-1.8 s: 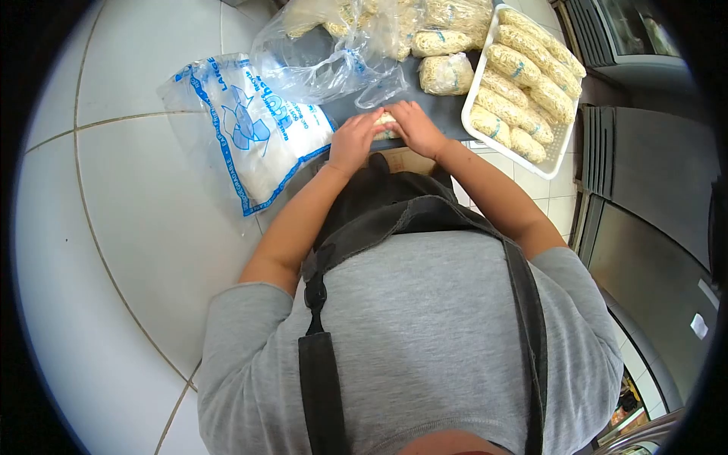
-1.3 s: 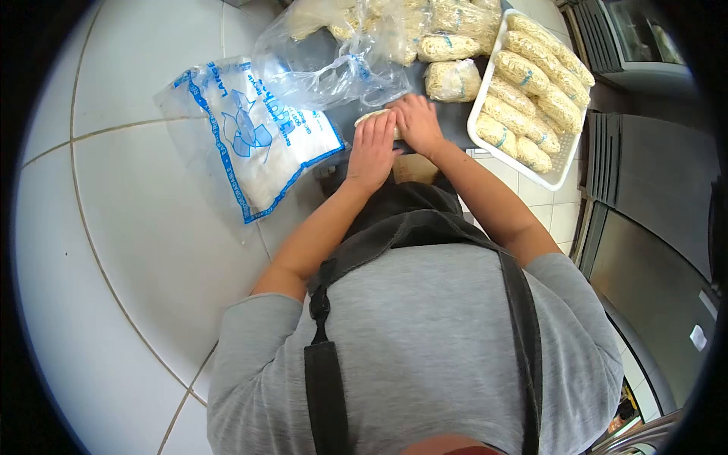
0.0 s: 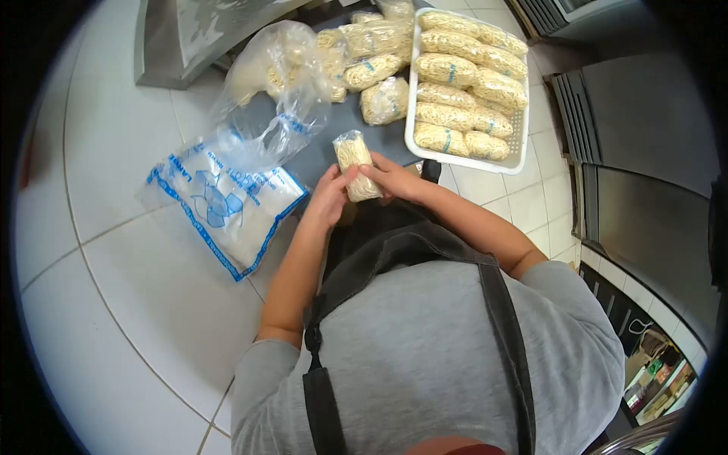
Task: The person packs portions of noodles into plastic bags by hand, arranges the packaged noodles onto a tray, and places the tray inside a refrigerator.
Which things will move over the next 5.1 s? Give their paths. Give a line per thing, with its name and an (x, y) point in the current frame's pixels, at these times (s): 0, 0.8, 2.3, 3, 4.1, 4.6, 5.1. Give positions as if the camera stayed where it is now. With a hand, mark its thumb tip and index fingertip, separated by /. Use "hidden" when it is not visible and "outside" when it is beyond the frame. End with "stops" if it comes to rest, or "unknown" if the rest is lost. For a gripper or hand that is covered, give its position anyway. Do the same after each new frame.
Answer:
noodle portion in small clear bag: (357, 166) (456, 92) (448, 95) stops
noodle portion in small clear bag: hidden hidden (276, 106) (350, 156) (334, 161) (343, 168) (343, 172)
left hand: (353, 164)/(355, 162) (452, 100)/(457, 80) (244, 90)/(246, 89) (311, 149)/(297, 129) (319, 157)/(321, 149) (320, 145)/(327, 144) (359, 195)/(354, 169)
right hand: (360, 166)/(359, 156) (449, 161)/(438, 151) (444, 143)/(433, 136) (358, 136)/(357, 131) (338, 144)/(343, 143) (345, 138)/(339, 138) (337, 150)/(335, 151)

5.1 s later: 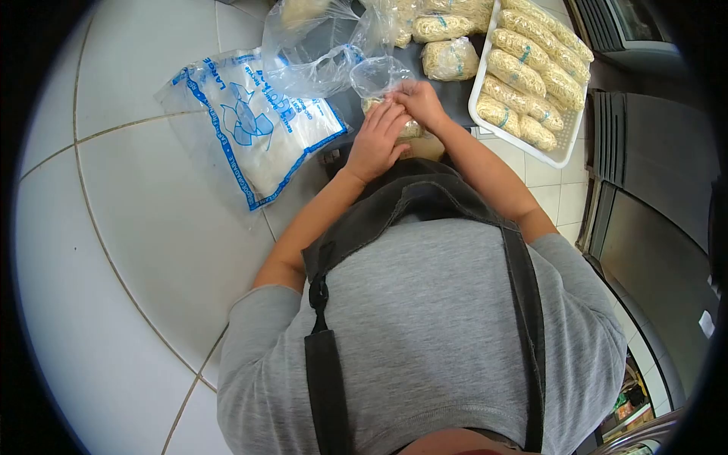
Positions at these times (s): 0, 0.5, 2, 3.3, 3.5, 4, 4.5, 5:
noodle portion in small clear bag: (392, 117) (392, 116) (401, 104) (403, 120) (448, 129) (577, 128) (559, 108) (557, 104)
left hand: (406, 144)/(409, 115) (397, 133)/(400, 87) (393, 118)/(397, 91) (400, 126)/(405, 121) (442, 123)/(443, 106) (569, 125)/(597, 128) (553, 106)/(570, 105) (471, 6)/outside
right hand: (390, 94)/(386, 95) (399, 137)/(391, 116) (405, 122)/(402, 94) (406, 122)/(416, 100) (456, 127)/(452, 105) (569, 140)/(589, 126) (559, 144)/(577, 125) (566, 129)/(585, 117)

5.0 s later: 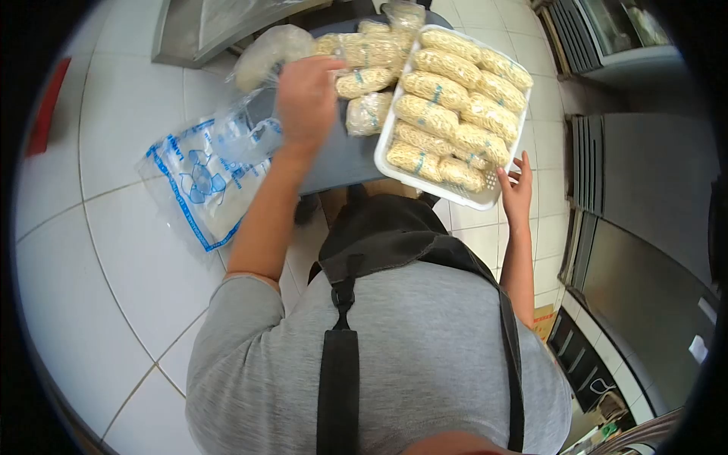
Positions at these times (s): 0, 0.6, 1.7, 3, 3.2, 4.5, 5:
noodle portion in small clear bag: hidden hidden (316, 168) (312, 170) (316, 175) (308, 184) (298, 197)
left hand: (331, 78)/(341, 63) (269, 77)/(255, 61) (290, 170)/(294, 162) (314, 180)/(309, 148) (310, 167)/(313, 163) (295, 176)/(267, 143) (299, 179)/(302, 167)
right hand: (497, 169)/(524, 151) (499, 179)/(518, 159) (338, 162)/(333, 157) (335, 175)/(332, 149) (321, 203)/(335, 139) (325, 151)/(329, 153) (286, 193)/(283, 166)

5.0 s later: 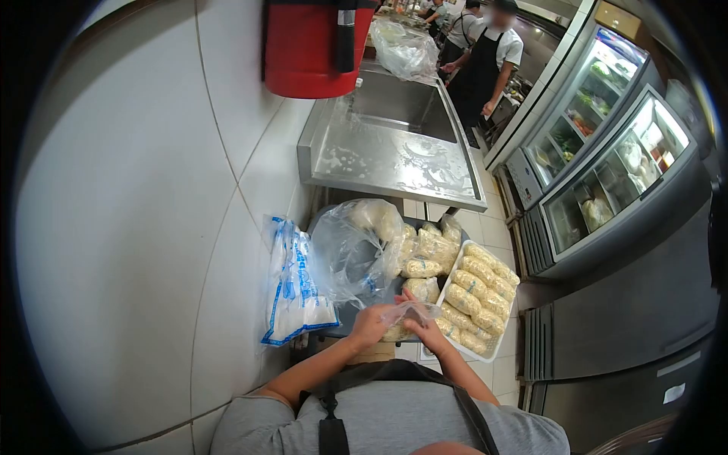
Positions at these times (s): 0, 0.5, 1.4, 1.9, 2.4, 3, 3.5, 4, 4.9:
noodle portion in small clear bag: (397, 326) (406, 321) (384, 327) (388, 328) (375, 339) (372, 332) (369, 327) (378, 324) (382, 321)
left hand: (398, 315)/(397, 308) (403, 304)/(410, 298) (382, 344)/(389, 315) (381, 341)/(386, 315) (373, 346)/(382, 319) (370, 341)/(372, 323) (369, 331)/(367, 317) (378, 333)/(382, 313) (377, 339)/(387, 311)
right hand: (405, 318)/(399, 301) (404, 319)/(399, 314) (383, 302)/(383, 314) (405, 322)/(414, 306) (377, 347)/(380, 327) (372, 347)/(371, 328) (367, 333)/(371, 312) (372, 326)/(374, 310) (378, 328)/(388, 308)

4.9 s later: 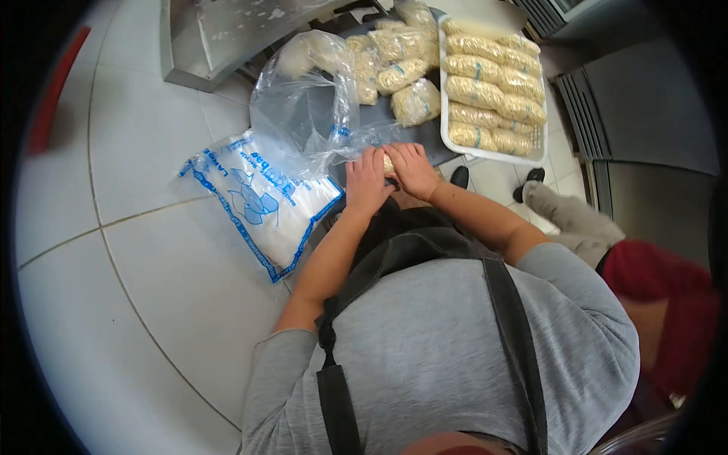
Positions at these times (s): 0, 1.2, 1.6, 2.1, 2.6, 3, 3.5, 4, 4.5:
noodle portion in small clear bag: (388, 164) (390, 169) (474, 142) (478, 118) stops
noodle portion in small clear bag: hidden hidden hidden hidden hidden hidden hidden (300, 75) (320, 98)
left hand: (394, 187)/(384, 150) (385, 160)/(385, 163) (478, 134)/(473, 124) (485, 130)/(495, 108) (484, 132)/(491, 111) (473, 125)/(482, 104) (309, 77)/(298, 65) (313, 92)/(307, 84) (291, 75)/(290, 68)
right hand: (387, 176)/(385, 146) (391, 181)/(393, 170) (485, 158)/(466, 142) (485, 159)/(495, 137) (484, 146)/(494, 122) (482, 136)/(491, 117) (502, 153)/(504, 131) (508, 157)/(504, 146) (476, 140)/(470, 130)

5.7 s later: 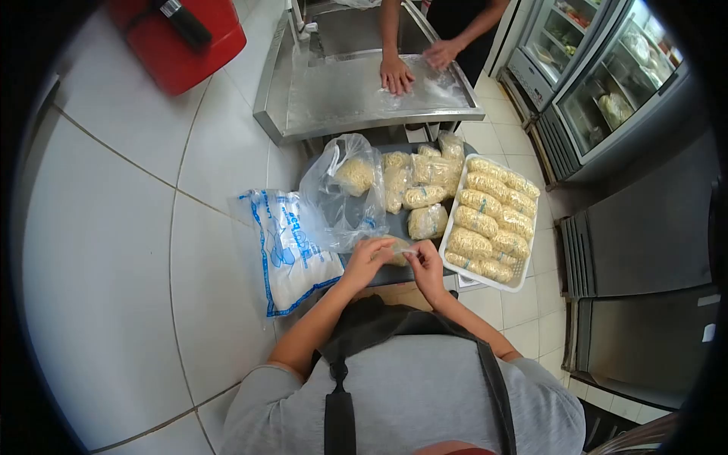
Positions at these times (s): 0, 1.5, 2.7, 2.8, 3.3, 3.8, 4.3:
noodle portion in small clear bag: (394, 253) (387, 253) (395, 269) (394, 265) (393, 265) (389, 266) (395, 262)
left hand: (388, 252)/(391, 247) (381, 251)/(377, 246) (387, 285)/(394, 260) (386, 281)/(395, 256) (389, 282)/(391, 251) (385, 257)/(385, 253) (394, 275)/(396, 253)
right hand: (406, 254)/(410, 253) (399, 255)/(389, 235) (397, 242)/(398, 227) (400, 259)/(407, 237) (394, 280)/(388, 261) (389, 257)/(391, 256) (398, 256)/(397, 246)

